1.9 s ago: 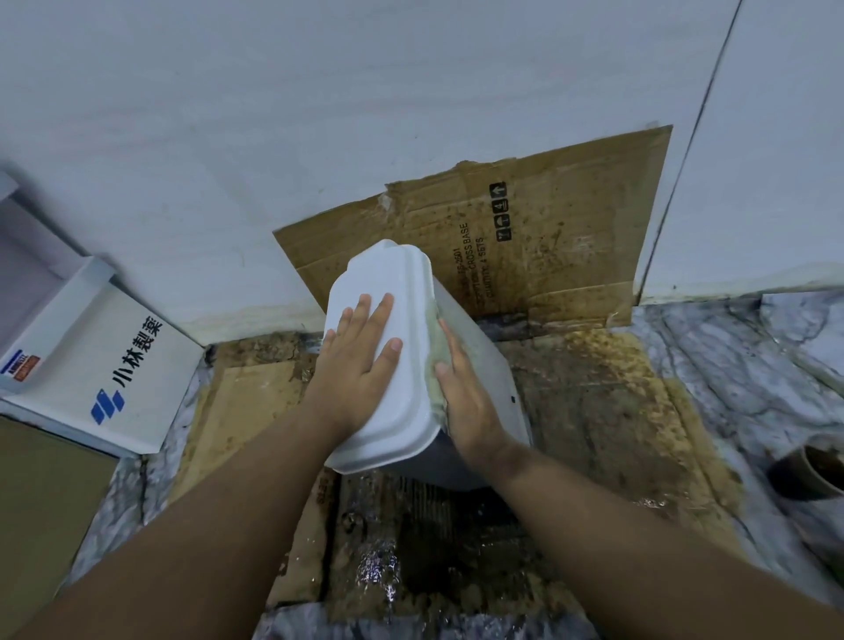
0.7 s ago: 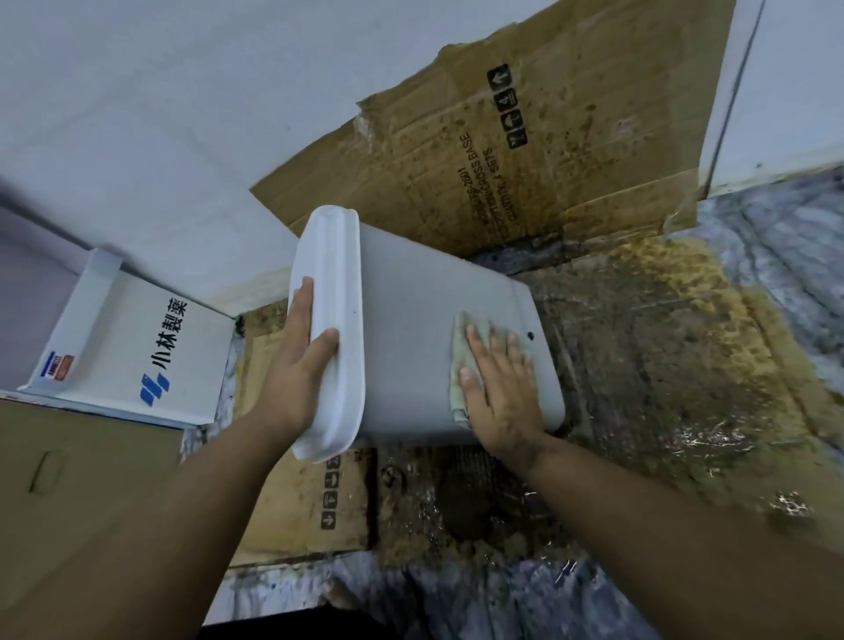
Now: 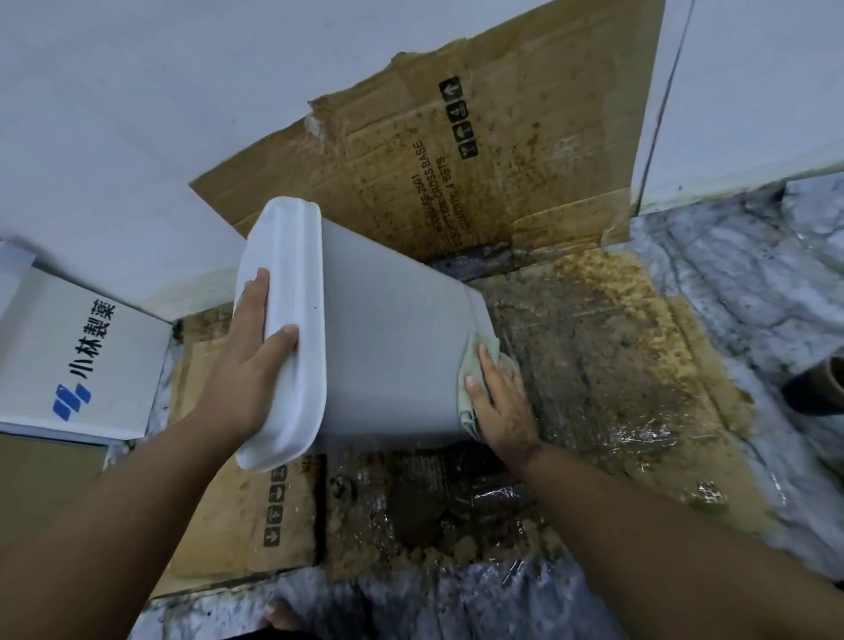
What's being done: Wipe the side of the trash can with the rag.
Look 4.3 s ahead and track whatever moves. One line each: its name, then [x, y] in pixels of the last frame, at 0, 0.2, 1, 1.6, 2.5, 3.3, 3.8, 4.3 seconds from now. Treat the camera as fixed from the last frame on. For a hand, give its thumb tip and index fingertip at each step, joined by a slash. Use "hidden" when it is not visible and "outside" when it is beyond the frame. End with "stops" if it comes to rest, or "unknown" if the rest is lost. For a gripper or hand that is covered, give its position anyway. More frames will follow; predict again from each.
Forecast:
gray trash can with white lid: [367, 337] [364, 335] [420, 350] [421, 349] [416, 345] [403, 351] [414, 358] [405, 344]
pale green rag: [475, 376] [474, 377] [523, 364] [515, 329] [359, 303] [490, 315] [388, 269] [474, 281]
left hand: [289, 323]/[261, 265] [289, 318]/[260, 260] [352, 323]/[314, 268] [352, 336]/[315, 273] [338, 348]/[310, 280] [361, 347]/[309, 268] [359, 329]/[313, 249] [366, 335]/[328, 250]
right hand: [470, 376]/[481, 347] [463, 372]/[477, 349] [515, 367]/[516, 330] [496, 319]/[508, 291] [356, 313]/[348, 274] [474, 316]/[483, 285] [366, 266]/[357, 235] [457, 280]/[454, 258]

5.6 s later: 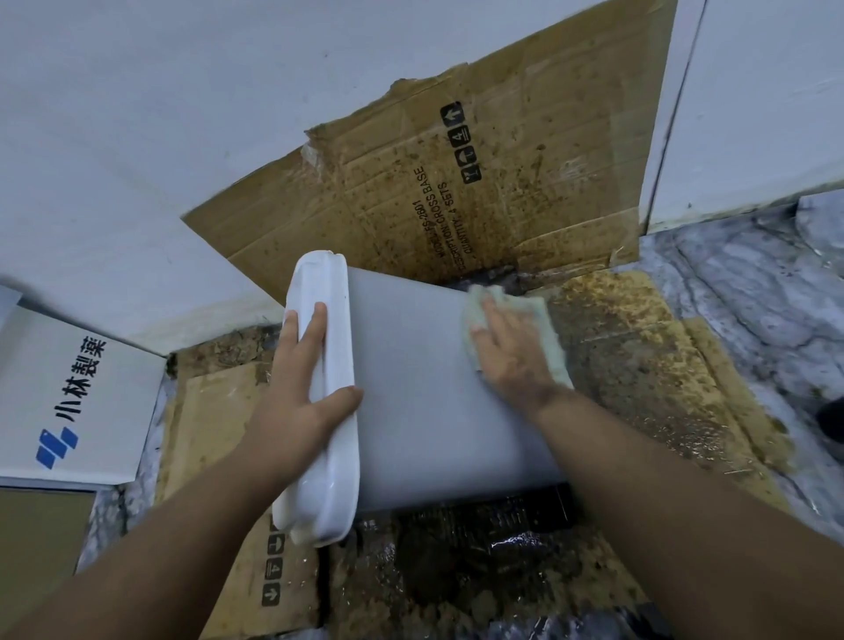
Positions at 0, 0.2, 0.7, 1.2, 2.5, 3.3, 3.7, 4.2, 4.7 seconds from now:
gray trash can with white lid: [415, 393] [419, 405] [408, 389] [416, 390] [427, 401] [427, 396] [424, 397] [442, 395] [453, 391]
pale green rag: [512, 330] [404, 313] [467, 312] [520, 320] [417, 315] [445, 362] [457, 393] [554, 419] [554, 434]
left hand: [360, 390]/[323, 298] [357, 390]/[322, 299] [363, 388]/[325, 294] [374, 393]/[330, 298] [387, 392]/[345, 290] [387, 387]/[353, 286] [389, 386]/[354, 291] [400, 348]/[364, 291] [428, 387]/[394, 300]
right hand: [471, 323]/[477, 297] [371, 322]/[368, 276] [446, 312]/[456, 283] [515, 315]/[509, 305] [387, 326]/[381, 277] [449, 375]/[437, 322] [452, 410]/[443, 351] [559, 432]/[548, 384] [556, 448]/[547, 393]

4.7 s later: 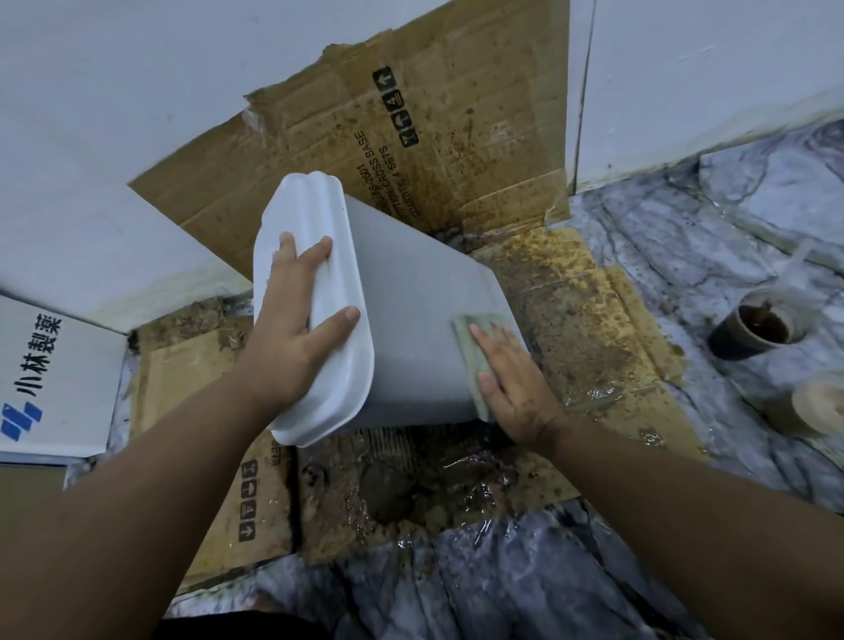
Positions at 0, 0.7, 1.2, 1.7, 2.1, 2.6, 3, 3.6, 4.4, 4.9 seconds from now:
gray trash can with white lid: [382, 311] [382, 313] [382, 307] [386, 321] [388, 312] [413, 320] [381, 303] [387, 282] [397, 270] [387, 265]
pale green rag: [480, 356] [473, 357] [401, 342] [490, 374] [506, 381] [524, 278] [411, 263] [446, 228] [400, 231] [441, 222]
left hand: [356, 304]/[329, 238] [343, 309]/[319, 244] [350, 306]/[325, 240] [352, 365]/[339, 282] [373, 388]/[343, 271] [334, 293]/[279, 213] [321, 252]/[275, 198] [313, 260]/[258, 189] [335, 239]/[269, 172] [347, 236]/[275, 165]
right hand: [481, 366]/[475, 324] [465, 390]/[468, 337] [372, 388]/[380, 320] [471, 402]/[488, 339] [483, 399]/[501, 335] [507, 289]/[495, 246] [397, 303]/[377, 214] [419, 253]/[424, 201] [362, 251]/[363, 193] [415, 232]/[419, 184]

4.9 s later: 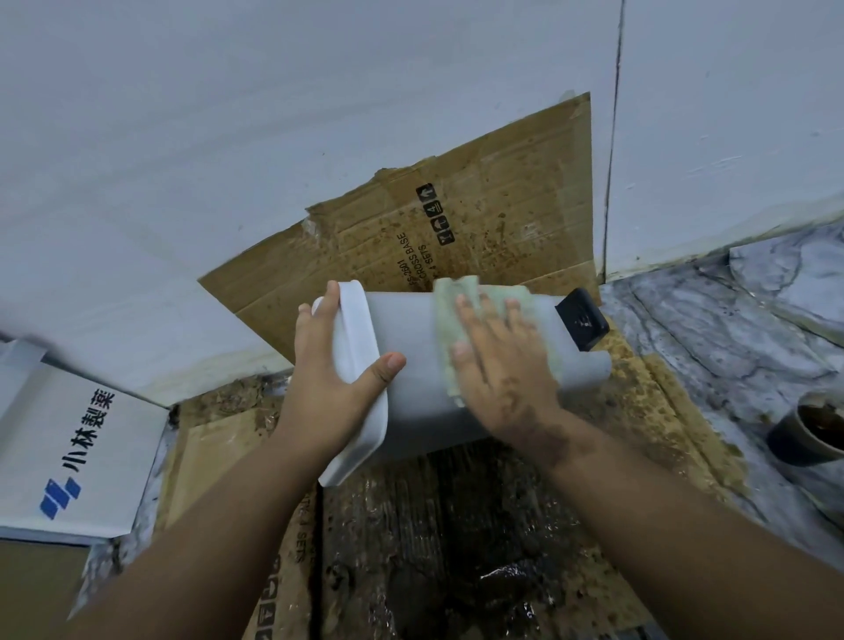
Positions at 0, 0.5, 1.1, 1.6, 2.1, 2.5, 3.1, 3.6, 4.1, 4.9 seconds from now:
gray trash can with white lid: [433, 372] [426, 374] [426, 380] [435, 373] [463, 365] [456, 373] [429, 377] [437, 380] [426, 378] [430, 368]
pale green rag: [481, 327] [496, 318] [474, 319] [534, 303] [541, 313] [413, 338] [400, 340] [398, 334] [486, 328] [536, 335]
left hand: [398, 350]/[333, 280] [386, 345]/[327, 282] [373, 353]/[318, 292] [393, 348]/[336, 280] [421, 325]/[358, 264] [395, 314]/[341, 268] [335, 339]/[309, 297] [339, 349]/[309, 306] [359, 343]/[320, 291] [341, 310]/[312, 276]
right hand: [458, 339]/[460, 291] [476, 322]/[474, 288] [456, 329]/[452, 297] [542, 314]/[540, 286] [542, 323]/[532, 295] [415, 361]/[407, 311] [401, 364]/[385, 321] [376, 342]/[361, 312] [467, 332]/[461, 305] [509, 360]/[542, 318]

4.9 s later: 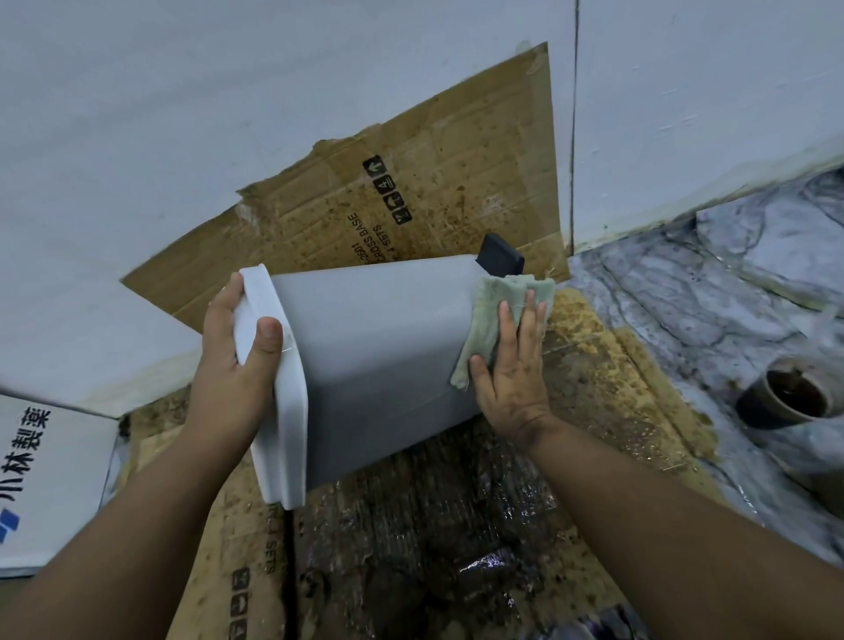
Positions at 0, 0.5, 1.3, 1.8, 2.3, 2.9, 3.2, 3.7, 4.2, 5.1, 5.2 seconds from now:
gray trash can with white lid: [382, 369] [373, 379] [391, 443] [389, 432] [411, 420] [405, 407] [401, 411] [407, 405] [401, 404] [398, 417] [393, 410]
pale green rag: [501, 319] [499, 309] [447, 347] [441, 360] [372, 408] [391, 420] [482, 412] [387, 432] [415, 410] [414, 360] [461, 340]
left hand: [264, 315]/[236, 272] [276, 349]/[229, 287] [322, 373]/[261, 301] [327, 370]/[262, 311] [323, 359]/[255, 317] [295, 332]/[275, 327] [325, 372]/[298, 328] [327, 385]/[297, 329] [330, 375]/[304, 317] [325, 380]/[297, 320] [327, 383]/[298, 320]
right hand: [474, 349]/[507, 301] [488, 315]/[520, 268] [420, 376]/[436, 321] [428, 368]/[433, 331] [348, 435]/[335, 374] [382, 440]/[373, 376] [477, 431]/[469, 390] [369, 482]/[359, 411] [390, 440]/[387, 385] [399, 372]/[390, 325] [451, 364]/[439, 351]

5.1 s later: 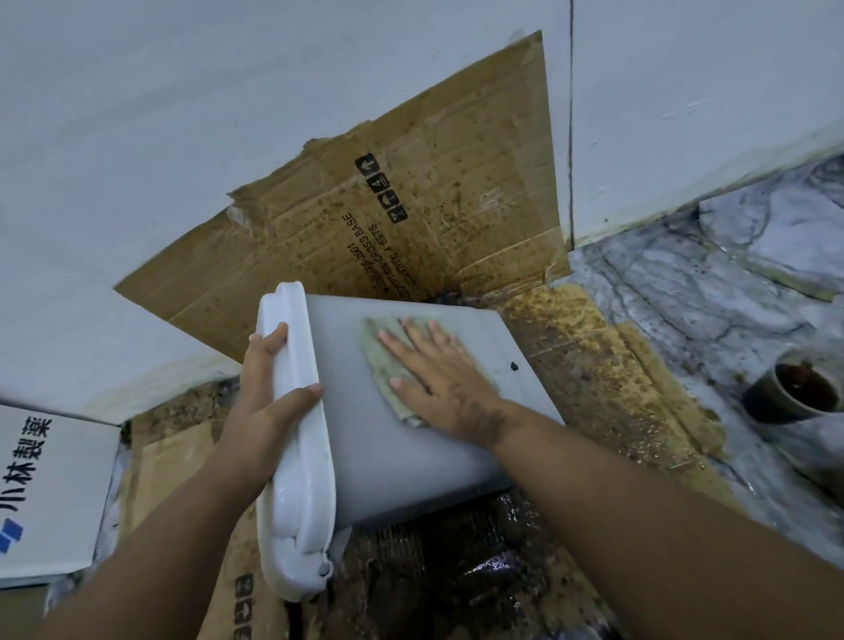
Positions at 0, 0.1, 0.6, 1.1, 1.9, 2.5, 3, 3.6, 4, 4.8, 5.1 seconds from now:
gray trash can with white lid: [396, 422] [390, 415] [389, 420] [386, 416] [386, 419] [395, 423] [391, 433] [375, 440] [389, 465] [414, 425] [416, 408]
pale green rag: [411, 363] [460, 341] [364, 333] [356, 328] [362, 381] [439, 449] [524, 438] [509, 437] [500, 381] [538, 368] [544, 341]
left hand: [319, 386]/[290, 325] [321, 390]/[291, 325] [312, 395]/[283, 330] [309, 398]/[280, 331] [306, 408]/[276, 338] [312, 398]/[286, 336] [299, 417]/[274, 369] [323, 541]/[263, 437] [252, 462]/[239, 396] [318, 548]/[276, 350] [312, 439]/[253, 319]
right hand: [396, 376]/[387, 328] [450, 365]/[438, 352] [346, 352]/[343, 306] [334, 345]/[326, 302] [318, 423]/[316, 360] [415, 497]/[413, 421] [504, 486]/[515, 406] [492, 478]/[508, 396] [476, 403]/[491, 337] [513, 366]/[525, 333] [518, 336]/[525, 318]

